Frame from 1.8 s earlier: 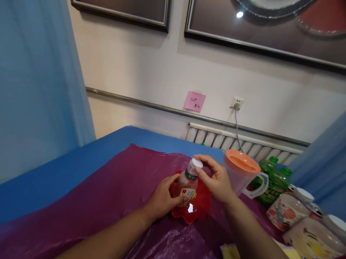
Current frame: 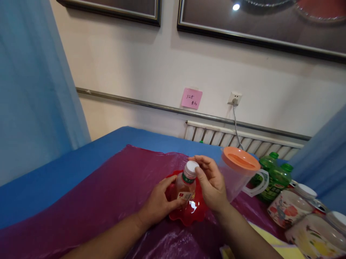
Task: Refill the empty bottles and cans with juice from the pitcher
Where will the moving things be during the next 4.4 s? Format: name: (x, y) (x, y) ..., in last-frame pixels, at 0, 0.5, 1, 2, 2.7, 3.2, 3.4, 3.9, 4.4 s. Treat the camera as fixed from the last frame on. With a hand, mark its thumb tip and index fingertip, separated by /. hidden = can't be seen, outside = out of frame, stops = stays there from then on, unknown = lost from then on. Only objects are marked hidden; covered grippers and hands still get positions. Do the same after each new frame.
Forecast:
clear bottle with green neck band: (185, 188) (179, 185) (280, 219) outside stops
white bottle cap: (192, 168) (185, 163) outside outside stops
left hand: (186, 202)/(181, 177) (183, 192)/(177, 173) (187, 192)/(183, 172) (179, 187)/(179, 174) (151, 162)/(107, 133) (154, 154)/(127, 128) (156, 156)/(132, 130) (155, 157)/(132, 131) (155, 159)/(133, 133)

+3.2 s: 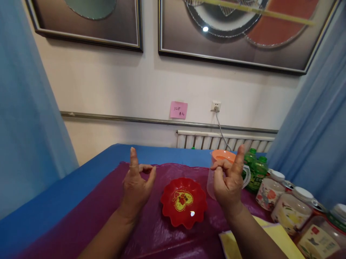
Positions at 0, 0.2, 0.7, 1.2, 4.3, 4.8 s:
left hand: (153, 168)/(129, 149) (155, 170)/(133, 150) (155, 170)/(133, 150) (155, 172)/(134, 152) (111, 212)/(114, 194) unknown
right hand: (219, 168)/(243, 147) (216, 169)/(241, 148) (213, 170)/(233, 151) (210, 172)/(229, 153) outside (259, 241)/(256, 249)

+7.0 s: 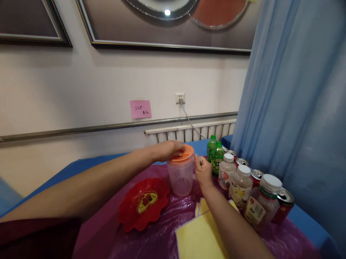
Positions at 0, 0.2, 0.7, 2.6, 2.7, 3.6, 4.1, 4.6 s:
clear bottle with green neck band: (261, 204) (261, 204) (261, 204) (261, 204) (261, 204) (261, 202) (268, 215) (203, 251)
white bottle cap: (271, 182) (271, 182) (271, 182) (271, 182) (271, 182) (270, 178) (269, 180) (182, 213)
orange pitcher lid: (182, 153) (183, 152) (180, 153) hidden hidden (74, 233) stops
left hand: (181, 154)/(180, 157) (181, 154)/(182, 156) (171, 153)/(171, 154) unknown
right hand: (195, 156)/(197, 166) (196, 156)/(198, 166) (195, 157)/(197, 167) (196, 158)/(198, 159) (196, 157)/(200, 154) (251, 202)/(263, 193) (258, 222)/(272, 199) outside/(200, 214)

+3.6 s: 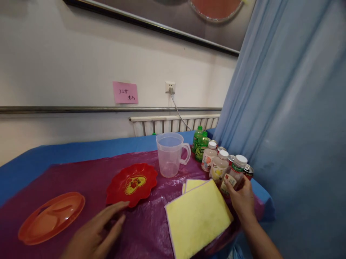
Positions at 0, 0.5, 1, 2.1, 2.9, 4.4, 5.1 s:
clear bottle with green neck band: (233, 178) (238, 184) (193, 209) (197, 144) (190, 138) (173, 128) (180, 138)
white bottle cap: (241, 160) (240, 159) (181, 177) (120, 203) (107, 212) (108, 220) (108, 193)
left hand: (123, 221)/(126, 208) (165, 197)/(173, 178) (190, 191)/(188, 174) (128, 200)/(132, 198) (120, 206)/(127, 205) (119, 219)/(125, 209) (119, 193)/(123, 185)
right hand: (226, 178)/(235, 173) (231, 189)/(241, 174) (192, 224)/(189, 186) (196, 150)/(198, 137) (196, 142)/(188, 132) (171, 136)/(167, 137) (175, 142)/(184, 133)

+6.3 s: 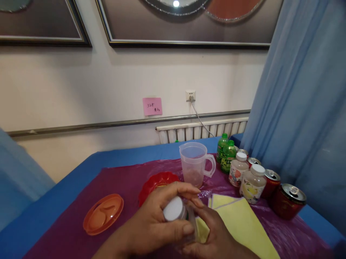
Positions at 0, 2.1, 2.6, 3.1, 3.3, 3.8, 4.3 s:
clear bottle with green neck band: (187, 227) hidden (100, 165) stops
white bottle cap: (174, 209) hidden (92, 150) stops
bottle with yellow fruit label: (252, 185) (252, 185) (251, 180) (249, 189) (211, 241) (210, 242) (204, 238)
white bottle cap: (258, 170) (258, 170) (257, 167) (259, 172) (209, 217) (198, 220) (187, 215)
right hand: (181, 255)/(179, 206) (251, 211)/(258, 200) (242, 184)/(254, 181) (241, 201)/(250, 185) outside/(206, 216) outside/(196, 221) outside/(197, 222)

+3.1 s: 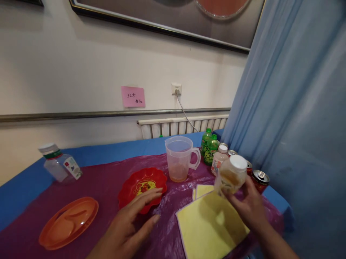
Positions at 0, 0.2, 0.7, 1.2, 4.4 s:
bottle with yellow fruit label: (229, 179) (197, 232) (197, 231) (190, 229) (187, 137)
white bottle cap: (238, 163) (196, 209) (190, 211) (179, 207) hidden
left hand: (156, 217)/(161, 194) (176, 240)/(188, 200) (187, 234)/(185, 206) (186, 219)/(183, 206) unknown
right hand: (223, 190)/(230, 176) outside/(192, 208) outside/(182, 216) outside/(183, 216) (194, 140)/(190, 130)

